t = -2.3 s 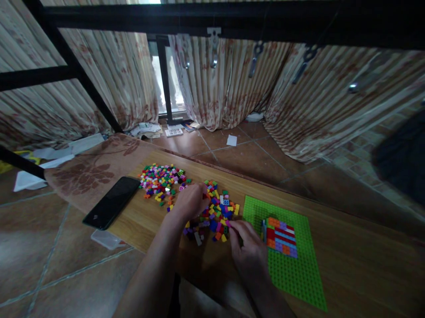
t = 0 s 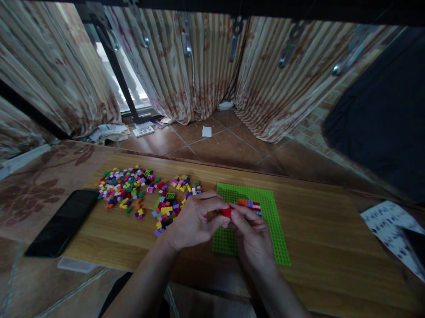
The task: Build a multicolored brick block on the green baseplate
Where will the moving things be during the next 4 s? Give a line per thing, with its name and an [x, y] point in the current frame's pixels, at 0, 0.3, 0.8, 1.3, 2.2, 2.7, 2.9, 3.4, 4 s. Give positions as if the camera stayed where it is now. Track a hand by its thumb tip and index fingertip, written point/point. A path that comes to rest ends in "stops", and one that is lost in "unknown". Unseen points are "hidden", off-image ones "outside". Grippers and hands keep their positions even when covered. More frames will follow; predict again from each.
red brick: [226, 213] [224, 209] [203, 185] [203, 190] [236, 205] [259, 204] [257, 204] [258, 206] [257, 208]
left hand: [230, 218]/[232, 219] [231, 217]/[230, 216] [205, 186]/[207, 187] [209, 193]/[206, 190] [227, 206]/[235, 202] [236, 210]/[244, 197] [240, 213]/[251, 200] [252, 220]/[255, 204] [250, 217]/[255, 203]
right hand: [232, 213]/[228, 207] [234, 210]/[229, 206] [210, 226]/[198, 214] [212, 225]/[201, 214] [239, 210]/[236, 202] [262, 206]/[256, 202] [260, 206]/[254, 202] [260, 205]/[254, 201] [258, 201]/[255, 201]

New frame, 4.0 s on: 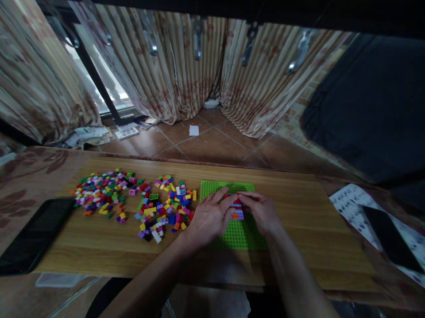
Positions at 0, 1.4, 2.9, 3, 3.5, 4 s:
orange brick: hidden [189, 217] [189, 220] [190, 218] [255, 191] [245, 206]
left hand: [231, 210]/[236, 196] [182, 178]/[183, 171] [180, 183]/[184, 179] [184, 185]/[189, 181] [199, 194]/[206, 192] [219, 207]/[227, 200]
right hand: [237, 194]/[237, 195] [229, 219]/[226, 191] [191, 223]/[183, 213] [193, 224]/[185, 213] [257, 192]/[258, 189] [246, 202]/[247, 203]

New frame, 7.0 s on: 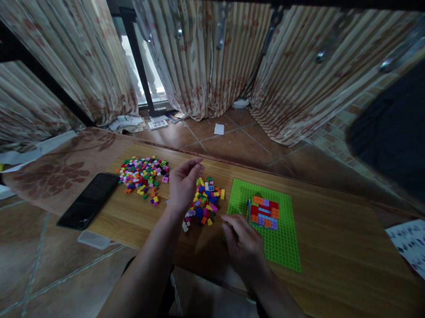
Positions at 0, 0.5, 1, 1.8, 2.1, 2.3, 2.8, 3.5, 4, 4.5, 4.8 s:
lime green brick: hidden hidden hidden hidden hidden hidden hidden hidden [241, 206] [271, 208] [269, 209]
left hand: [203, 166]/[204, 161] [205, 169]/[206, 164] [187, 163]/[188, 159] [183, 173]/[187, 173] [176, 192]/[185, 189] [177, 192]/[183, 188] [188, 186]/[185, 184] [200, 180]/[199, 183] [245, 199]/[247, 192] [250, 201]/[251, 194] [259, 216]/[270, 209]
right hand: [227, 225]/[219, 219] [216, 211]/[212, 210] [222, 209]/[219, 208] [219, 211]/[215, 208] [219, 212]/[215, 207] [219, 213]/[215, 208] [218, 213]/[214, 208] [223, 213]/[216, 207] [240, 214]/[239, 200] [273, 212]/[271, 206] [271, 213]/[267, 205]

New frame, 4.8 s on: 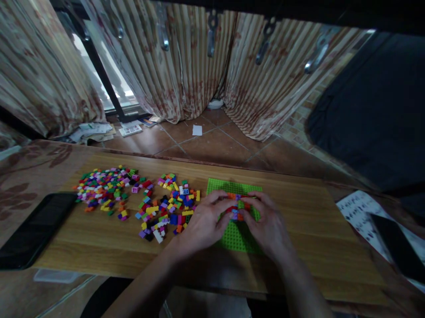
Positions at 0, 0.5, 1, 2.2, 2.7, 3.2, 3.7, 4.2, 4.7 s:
magenta brick: hidden hidden hidden [192, 212] [196, 212] [203, 205] [206, 207] [219, 205] [238, 202]
left hand: [231, 213]/[240, 205] [233, 217]/[242, 207] [234, 218]/[243, 208] [175, 175]/[177, 171] [179, 180]/[185, 176] [204, 197]/[206, 197] [211, 203]/[215, 191] [217, 204]/[219, 191] [227, 212]/[237, 206]
right hand: [243, 208]/[239, 201] [251, 197]/[250, 193] [243, 198]/[242, 195] [219, 222]/[213, 215] [198, 214]/[198, 211] [205, 210]/[205, 208] [212, 214]/[210, 205] [221, 211]/[218, 199] [238, 208]/[236, 197]

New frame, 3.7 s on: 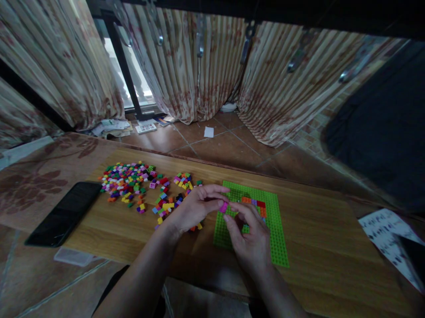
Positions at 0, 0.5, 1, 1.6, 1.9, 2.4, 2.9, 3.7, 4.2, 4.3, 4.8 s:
magenta brick: [224, 208] [236, 207] [254, 206] [253, 207] [253, 209] hidden hidden [252, 209] stops
left hand: [229, 205]/[232, 193] [235, 206]/[236, 194] [242, 215]/[252, 210] [246, 219]/[253, 210] [245, 220]/[252, 211] [244, 222]/[251, 210] [244, 222]/[251, 209] [199, 185]/[203, 184] [184, 193]/[190, 194] [190, 196]/[197, 197] [195, 204]/[201, 199]
right hand: [228, 215]/[227, 206] [238, 213]/[235, 202] [253, 212]/[251, 202] [254, 212]/[254, 202] [258, 203]/[261, 196] [255, 203]/[257, 198] [256, 202]/[256, 197] [274, 200]/[269, 200] [269, 202]/[266, 200] [267, 202]/[264, 200] [265, 203]/[263, 201]

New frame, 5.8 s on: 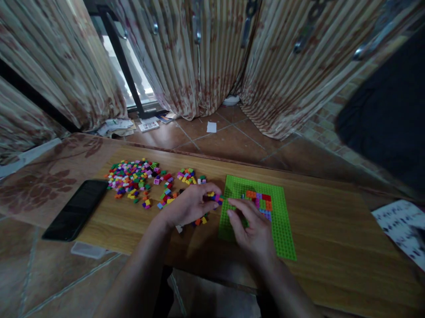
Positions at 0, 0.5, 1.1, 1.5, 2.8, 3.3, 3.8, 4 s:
magenta brick: [219, 201] [224, 202] [231, 200] [226, 205] [227, 205] [233, 203] stops
left hand: [217, 204]/[222, 202] [225, 209]/[226, 203] [237, 202]/[235, 204] [231, 203]/[228, 204] [230, 203]/[226, 204] [223, 194]/[219, 194] [207, 195]/[213, 197] [215, 191]/[215, 196]
right hand: [232, 212]/[225, 202] [224, 201]/[224, 201] [233, 202]/[232, 200] [227, 206]/[223, 203] [222, 209]/[223, 198] [227, 207]/[228, 195] stops

